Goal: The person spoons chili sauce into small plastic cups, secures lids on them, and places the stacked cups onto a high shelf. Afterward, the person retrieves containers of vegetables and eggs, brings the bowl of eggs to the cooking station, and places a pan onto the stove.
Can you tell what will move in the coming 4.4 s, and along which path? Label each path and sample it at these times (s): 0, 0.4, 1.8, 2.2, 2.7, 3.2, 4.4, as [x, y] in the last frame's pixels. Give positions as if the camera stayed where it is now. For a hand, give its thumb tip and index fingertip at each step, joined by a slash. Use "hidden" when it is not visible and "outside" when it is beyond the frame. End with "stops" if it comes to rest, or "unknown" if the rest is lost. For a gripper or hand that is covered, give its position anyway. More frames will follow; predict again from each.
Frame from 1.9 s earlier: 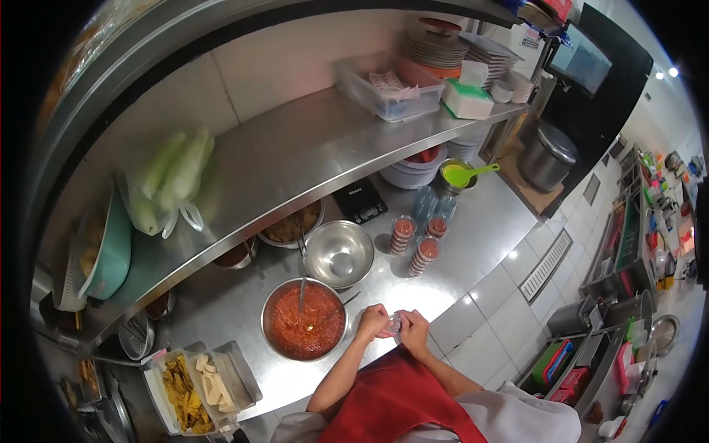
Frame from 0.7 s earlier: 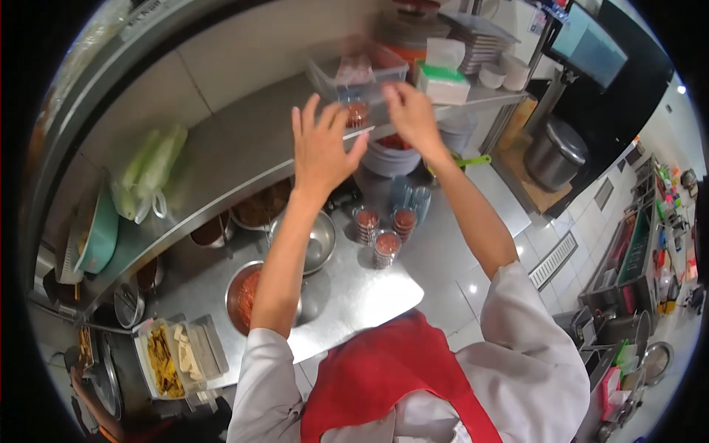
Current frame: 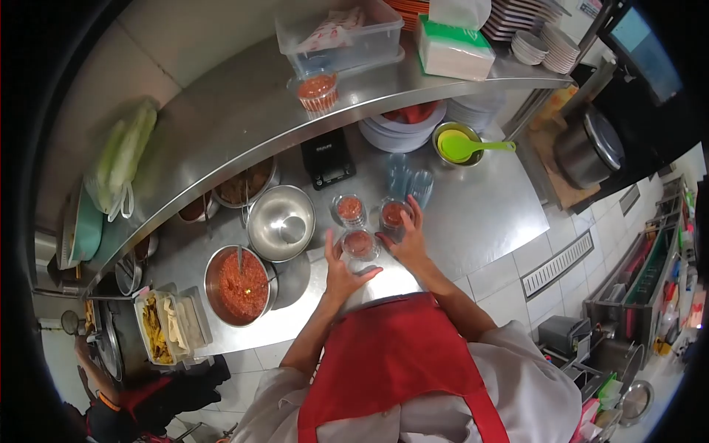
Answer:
stack of filled sauce cups: [358, 248] [362, 246] [374, 263] [428, 341] outside outside outside
stack of filled sauce cups: [393, 216] [396, 212] [424, 246] [484, 367] outside outside hidden
left hand: [381, 269]/[339, 233] [381, 260]/[358, 231] [382, 276]/[363, 240] [430, 358]/[438, 346] outside outside outside
right hand: [378, 236]/[401, 207] [382, 232]/[401, 208] [408, 260]/[434, 232] [455, 363]/[496, 356] outside outside unknown

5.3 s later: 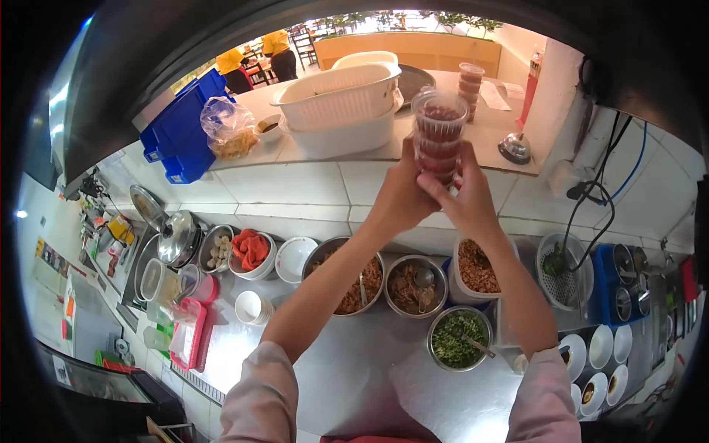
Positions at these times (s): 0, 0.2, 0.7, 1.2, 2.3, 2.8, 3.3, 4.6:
stack of filled sauce cups: [439, 135] [453, 110] [477, 93] [477, 93] [477, 93] [477, 93] hidden hidden
white basket of green herbs: [338, 96] [338, 96] [338, 96] [338, 96] [340, 66] [474, 297] hidden hidden
white basket of cabbage: [341, 137] [341, 137] [341, 137] [341, 137] [341, 137] [316, 187] outside hidden
left hand: [452, 193]/[425, 141] [461, 169]/[441, 110] [478, 135]/[460, 98] [384, 280]/[371, 260] [274, 120]/[279, 131] [257, 204]/[258, 195] outside unknown
right hand: [419, 180]/[442, 141] [439, 142]/[455, 118] [466, 114]/[477, 104] [468, 124]/[494, 111] [403, 60]/[403, 71] [577, 353]/[578, 333] unknown

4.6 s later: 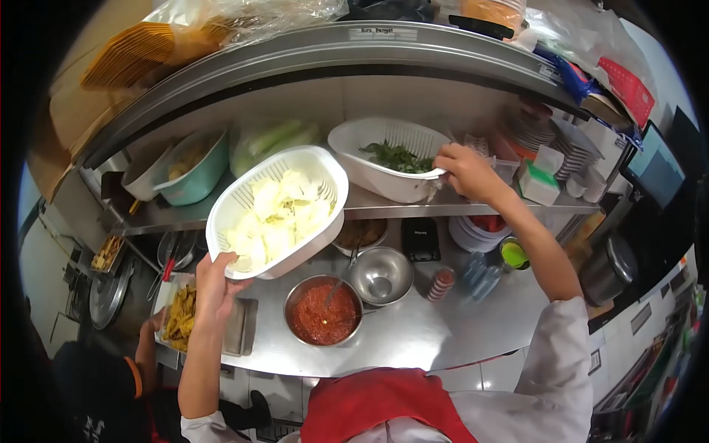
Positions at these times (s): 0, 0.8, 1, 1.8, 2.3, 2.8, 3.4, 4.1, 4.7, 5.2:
white basket of green herbs: [391, 159] [390, 148] [407, 143] stops
white basket of cabbage: [278, 212] [254, 224] [271, 210] [330, 194] [316, 180] [256, 154] [268, 158] [256, 157] stops
plastic bag of cucumbers: [271, 141] [271, 141] [271, 141] [284, 147] [242, 189] [206, 307] [220, 349] [256, 345] [429, 325] [506, 322]
left hand: [232, 254]/[236, 242] [207, 262]/[213, 253] [220, 245]/[229, 237] [272, 136]/[250, 120] [199, 187]/[197, 199] [154, 290]/[152, 310] [159, 347]/[158, 366] [206, 344]/[195, 362] [458, 339]/[443, 343] [498, 330]/[495, 322]
right hand: [448, 171]/[439, 163] [421, 156]/[395, 147] [432, 149]/[408, 128] [366, 241]/[366, 227] [337, 215]/[341, 203] [266, 167]/[267, 159] [295, 150]/[295, 146] [249, 175]/[252, 168] [472, 342]/[466, 336] [527, 338]/[533, 338]

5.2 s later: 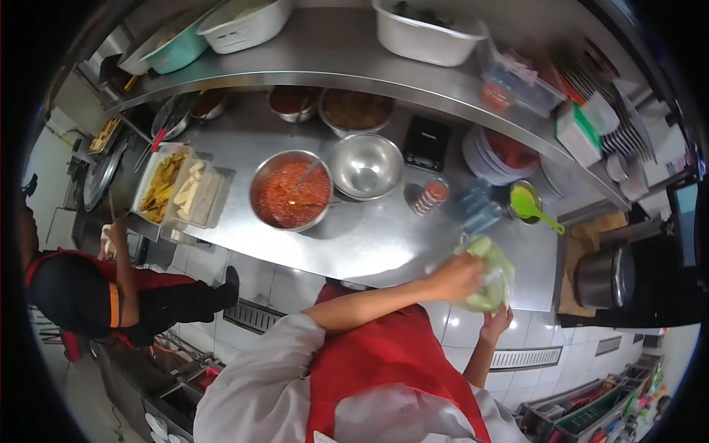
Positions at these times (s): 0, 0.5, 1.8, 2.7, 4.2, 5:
stacks of empty clear plastic cups: [477, 207] [477, 207] [477, 207] [477, 207] [477, 207] [460, 208]
left hand: [473, 279]/[472, 268] [433, 219]/[410, 180] outside unknown
right hand: [503, 302]/[508, 305] [502, 269]/[517, 262] unknown

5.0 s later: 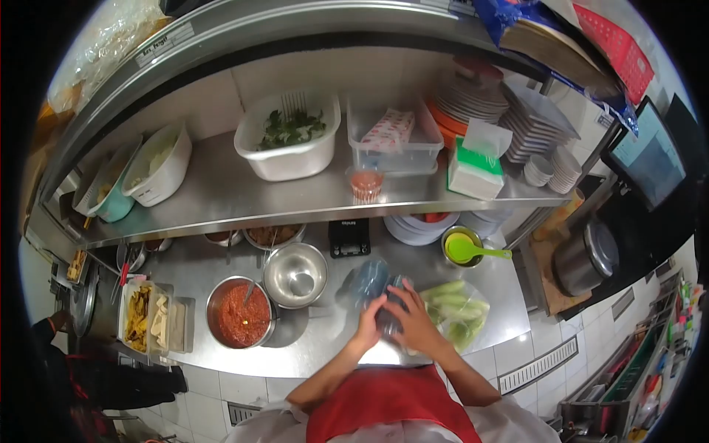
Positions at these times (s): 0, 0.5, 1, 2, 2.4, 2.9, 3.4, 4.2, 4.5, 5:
plastic bag of cucumbers: [454, 313] [454, 313] [454, 313] [454, 313] [454, 313] [455, 318] [423, 315] [383, 308] stops
stacks of empty clear plastic cups: [380, 293] [394, 104] [383, 71] [374, 105] [371, 116] stops
white paper with red pattern: [389, 128] [389, 128] [389, 128] [402, 102] [394, 189] [509, 307] [484, 318] [454, 370] [458, 363] [471, 313]
left hand: [383, 297]/[388, 287] [393, 69]/[412, 84] [371, 72]/[373, 88] [391, 83]/[395, 87] [371, 208]/[366, 199] [463, 353]/[463, 331] [392, 318]/[395, 311] [460, 376]/[463, 380] [454, 375]/[446, 362] [482, 336]/[478, 340]
right hand: [391, 331]/[385, 303] [398, 155]/[396, 93] [370, 90]/[388, 64] [493, 153]/[493, 139] [513, 212]/[520, 196] [512, 309]/[511, 308] [505, 311]/[500, 314] [485, 377]/[475, 378] [477, 376]/[474, 373] [491, 330]/[488, 331]

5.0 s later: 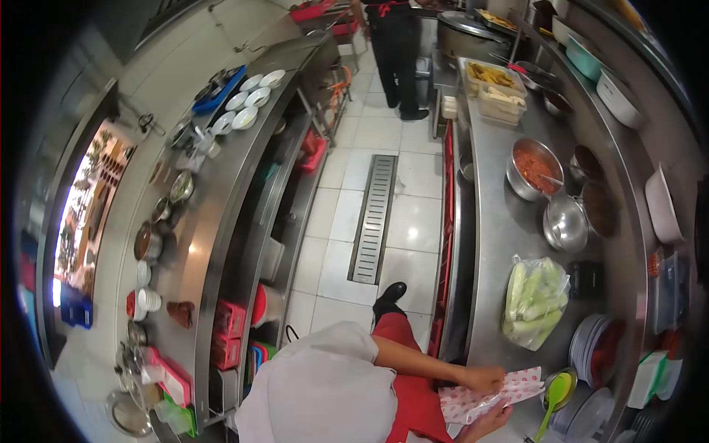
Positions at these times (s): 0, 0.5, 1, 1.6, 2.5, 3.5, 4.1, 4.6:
steel bowl of chili sauce: [535, 169] [535, 169] [535, 169] [535, 169] [535, 169] [535, 169] [539, 136] [558, 126]
left hand: [500, 392]/[494, 389] [501, 402]/[509, 389] [495, 366]/[496, 364] [524, 360]/[542, 344] [461, 342]/[473, 323] [509, 223]/[503, 228] [519, 108]/[524, 125] [543, 100]/[550, 114]
right hand: [508, 401]/[500, 400] [504, 408]/[503, 405] [494, 426]/[497, 426] [507, 430]/[522, 435] [491, 410]/[513, 403] [511, 378]/[527, 373] [522, 242]/[530, 246] [520, 221]/[527, 226]

